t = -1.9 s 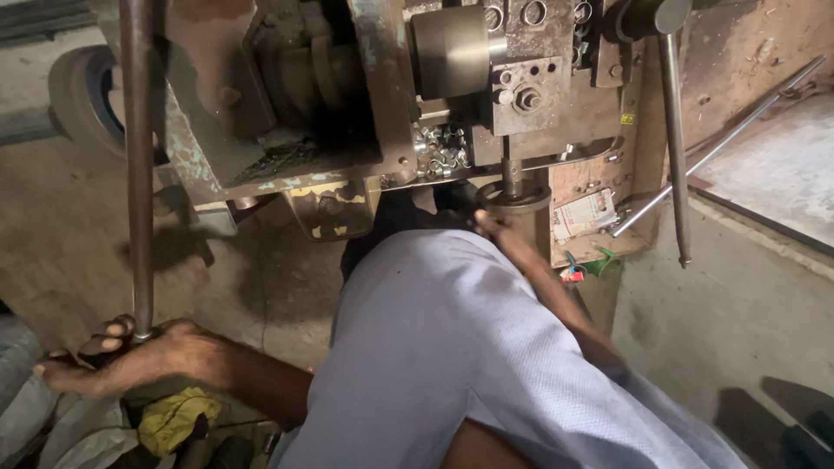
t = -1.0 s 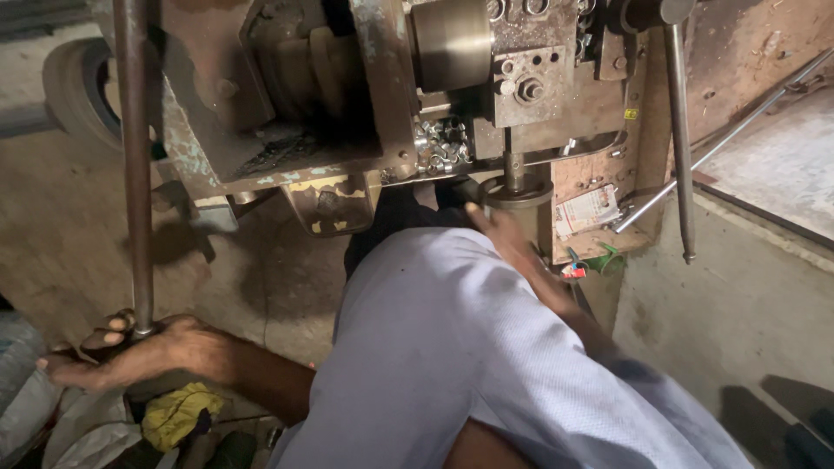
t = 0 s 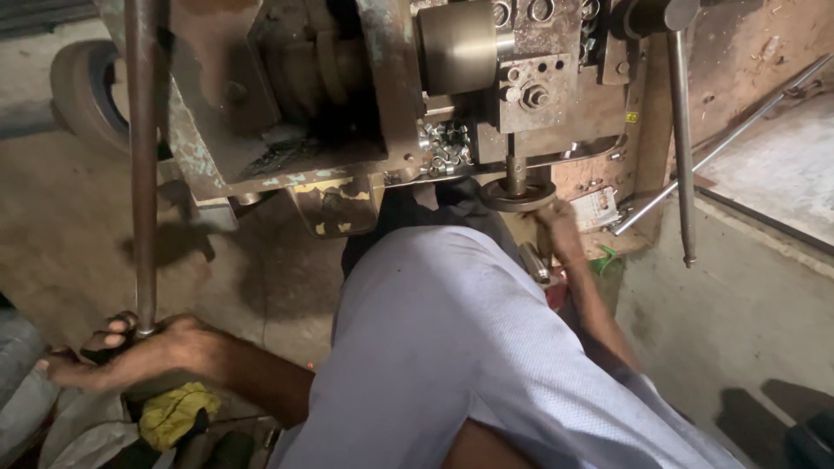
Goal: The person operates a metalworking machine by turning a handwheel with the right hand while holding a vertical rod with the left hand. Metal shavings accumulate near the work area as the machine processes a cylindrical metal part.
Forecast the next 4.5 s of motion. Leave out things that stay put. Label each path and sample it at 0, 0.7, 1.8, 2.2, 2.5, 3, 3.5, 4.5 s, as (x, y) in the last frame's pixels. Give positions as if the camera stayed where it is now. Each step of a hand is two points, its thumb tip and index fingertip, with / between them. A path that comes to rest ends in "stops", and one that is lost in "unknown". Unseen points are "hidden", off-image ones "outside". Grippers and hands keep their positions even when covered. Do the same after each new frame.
left hand: (49, 373)/(70, 337) (46, 378)/(65, 342) (102, 372)/(68, 340) (38, 373)/(69, 339) (41, 371)/(78, 335) (46, 370)/(71, 332) (47, 362)/(77, 331) (50, 373)/(67, 328)
right hand: (531, 206)/(521, 207) (573, 180)/(541, 204) (515, 200)/(512, 192) (532, 193)/(523, 179) (529, 193)/(513, 216) (575, 174)/(540, 200) (520, 191)/(517, 196) (488, 205)/(493, 198)

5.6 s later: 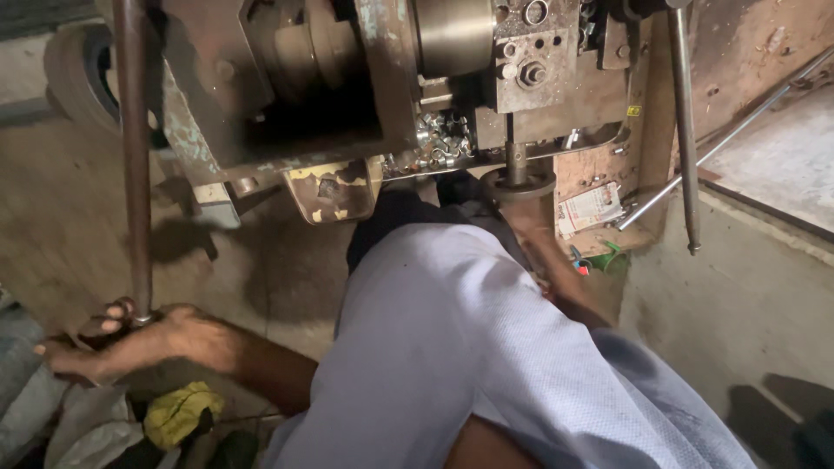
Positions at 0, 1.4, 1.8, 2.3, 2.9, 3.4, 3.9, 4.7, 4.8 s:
long brown metal lever rod: (136, 158) (146, 164) (140, 165) (144, 162) (150, 164) (150, 166) (145, 166) (157, 172) (155, 168)
left hand: (52, 360)/(58, 322) (63, 370)/(58, 332) (53, 373)/(87, 340) (57, 362)/(87, 333) (60, 367)/(72, 332) (68, 367)/(67, 333) (77, 373)/(63, 335) (188, 331)/(88, 358) (184, 332)/(86, 360)
right hand: (494, 186)/(500, 188) (571, 178)/(536, 193) (566, 175)/(542, 203) (539, 205)/(533, 215) (489, 213)/(488, 203) (549, 189)/(523, 206) (571, 175)/(540, 197) (505, 194)/(511, 188) (510, 194)/(515, 185)

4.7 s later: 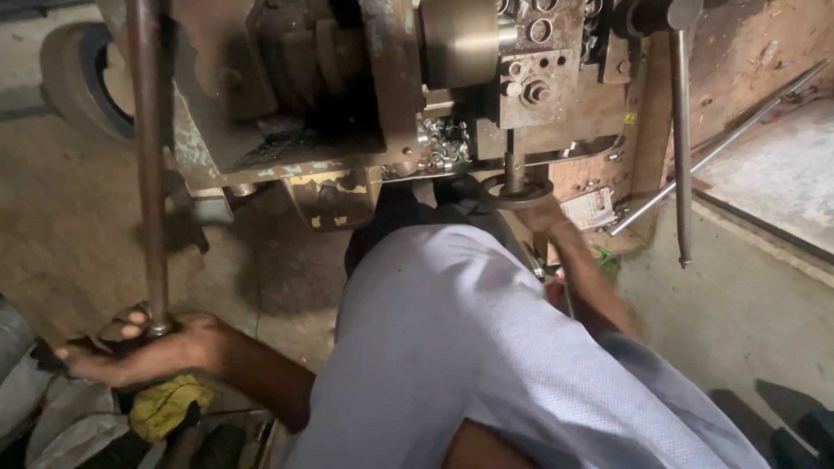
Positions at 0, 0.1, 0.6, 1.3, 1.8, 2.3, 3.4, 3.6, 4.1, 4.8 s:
long brown metal lever rod: (150, 165) (148, 161) (135, 158) (132, 158) (132, 160) (136, 158) (129, 159) (135, 157) (128, 159) (127, 160)
left hand: (180, 329)/(75, 357) (176, 331)/(73, 358) (39, 368)/(71, 335) (47, 370)/(76, 330) (43, 361)/(54, 327) (56, 368)/(63, 325) (41, 371)/(70, 331) (43, 369)/(61, 328) (42, 359)/(66, 331) (31, 367)/(67, 336)
right hand: (502, 195)/(507, 190) (506, 196)/(511, 186) (490, 200)/(491, 192) (567, 174)/(533, 197) (542, 205)/(531, 209) (492, 201)/(493, 195) (569, 173)/(542, 201) (522, 197)/(506, 213) (487, 220)/(488, 218) (513, 187)/(508, 183)

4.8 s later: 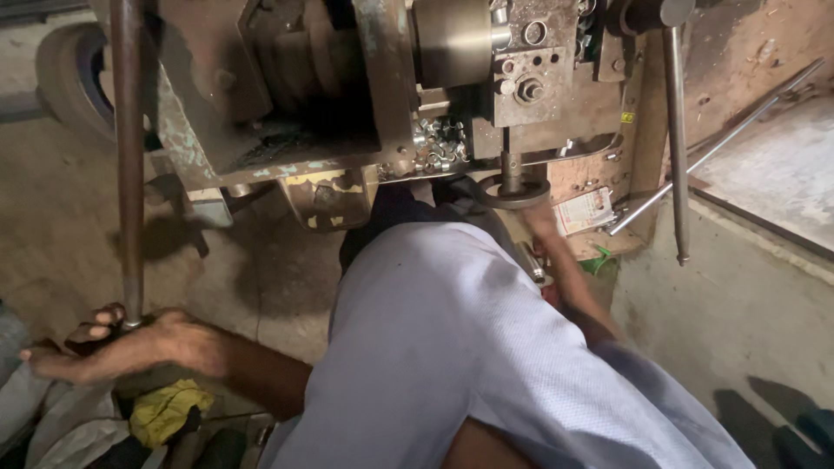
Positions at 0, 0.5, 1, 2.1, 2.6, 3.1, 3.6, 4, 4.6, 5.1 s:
left hand: (35, 369)/(70, 338) (43, 363)/(69, 323) (44, 361)/(75, 327) (50, 369)/(30, 330) (45, 367)/(73, 323) (58, 368)/(29, 338) (53, 359)/(69, 326) (41, 363)/(73, 332) (40, 373)/(71, 332) (47, 369)/(67, 324)
right hand: (514, 187)/(509, 184) (571, 176)/(534, 193) (489, 199)/(482, 213) (522, 193)/(519, 184) (572, 176)/(535, 195) (483, 196)/(487, 197) (492, 210)/(488, 196) (490, 216)/(483, 216) (564, 181)/(527, 190) (555, 189)/(531, 220)

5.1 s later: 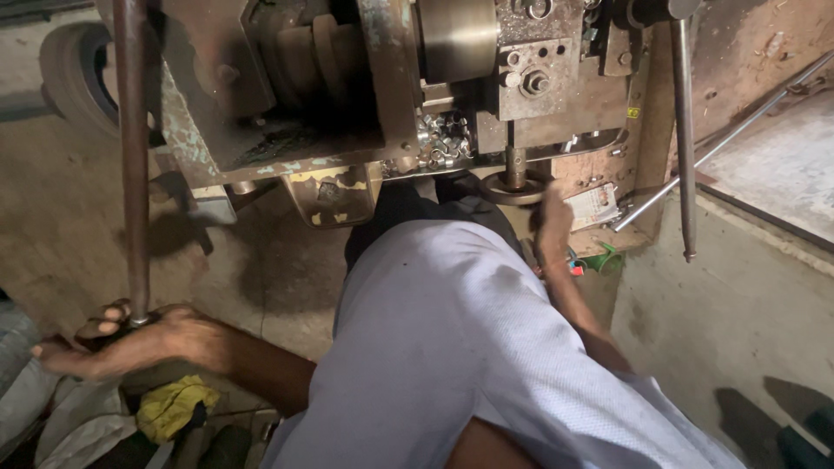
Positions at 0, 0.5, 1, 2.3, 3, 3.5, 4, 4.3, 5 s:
long brown metal lever rod: (134, 159) (130, 164) (142, 161) (141, 163) (141, 164) (140, 165) (143, 166) (145, 166) (150, 167)
left hand: (50, 369)/(69, 325) (48, 364)/(76, 334) (65, 369)/(42, 353) (55, 362)/(79, 326) (78, 372)/(27, 361) (63, 379)/(39, 341) (67, 371)/(42, 340) (69, 363)/(55, 329) (73, 353)/(82, 323)
right hand: (555, 185)/(532, 217) (513, 213)/(509, 217) (489, 209)/(489, 201) (484, 196)/(486, 203) (497, 203)/(492, 185) (491, 208)/(494, 199) (577, 174)/(540, 189) (523, 196)/(514, 202) (506, 189)/(506, 191)

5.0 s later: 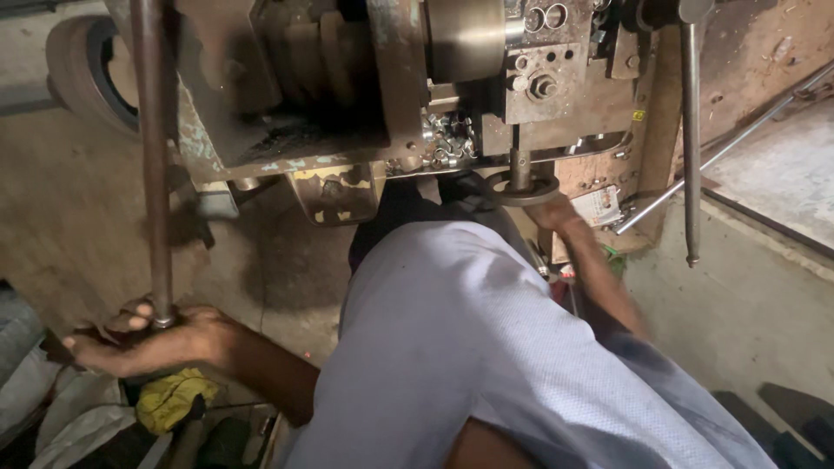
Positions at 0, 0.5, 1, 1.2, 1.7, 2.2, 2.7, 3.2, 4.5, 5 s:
left hand: (77, 345)/(85, 316) (57, 366)/(69, 325) (64, 360)/(50, 325) (70, 365)/(53, 327) (57, 359)/(55, 326) (83, 357)/(64, 322) (50, 359)/(58, 322) (56, 357)/(81, 319) (52, 347)/(66, 315) (57, 360)/(62, 319)
right hand: (510, 188)/(510, 190) (522, 188)/(519, 186) (580, 174)/(544, 189) (580, 170)/(542, 186) (522, 188)/(518, 195) (514, 182)/(516, 182) (504, 195)/(504, 187) (581, 174)/(547, 190) (478, 203)/(485, 199) (522, 193)/(512, 209)

